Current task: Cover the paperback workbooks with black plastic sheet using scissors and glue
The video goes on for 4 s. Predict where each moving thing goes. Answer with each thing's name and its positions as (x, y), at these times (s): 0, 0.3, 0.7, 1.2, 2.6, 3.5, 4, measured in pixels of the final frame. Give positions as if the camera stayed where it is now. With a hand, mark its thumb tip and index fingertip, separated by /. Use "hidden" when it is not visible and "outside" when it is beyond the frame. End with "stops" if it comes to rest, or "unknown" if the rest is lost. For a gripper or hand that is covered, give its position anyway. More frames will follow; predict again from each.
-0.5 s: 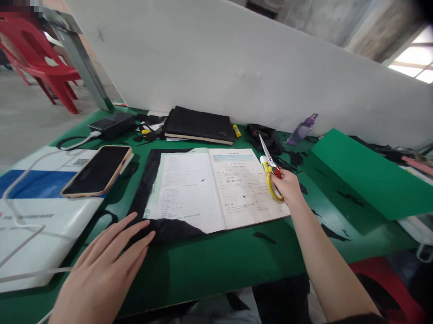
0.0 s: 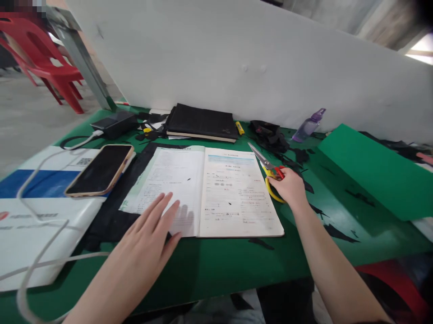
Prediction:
scissors with red and yellow handles: (272, 170) (275, 167) (265, 168) (262, 168) (263, 168) (267, 170) (291, 166)
workbook with loose black plastic cover: (198, 193) (197, 192) (197, 192) (197, 192) (197, 192) (199, 190) (242, 191)
left hand: (179, 234)/(180, 204) (197, 209)/(190, 190) (178, 186)/(193, 178) (194, 211)/(193, 203) (196, 278)/(202, 255) (193, 250)/(184, 215) (221, 248)/(230, 216)
right hand: (269, 177)/(276, 173) (273, 174)/(282, 170) (263, 175)/(269, 169) (261, 177)/(266, 169) (260, 179)/(267, 172) (263, 175)/(269, 175) (286, 161)/(283, 171)

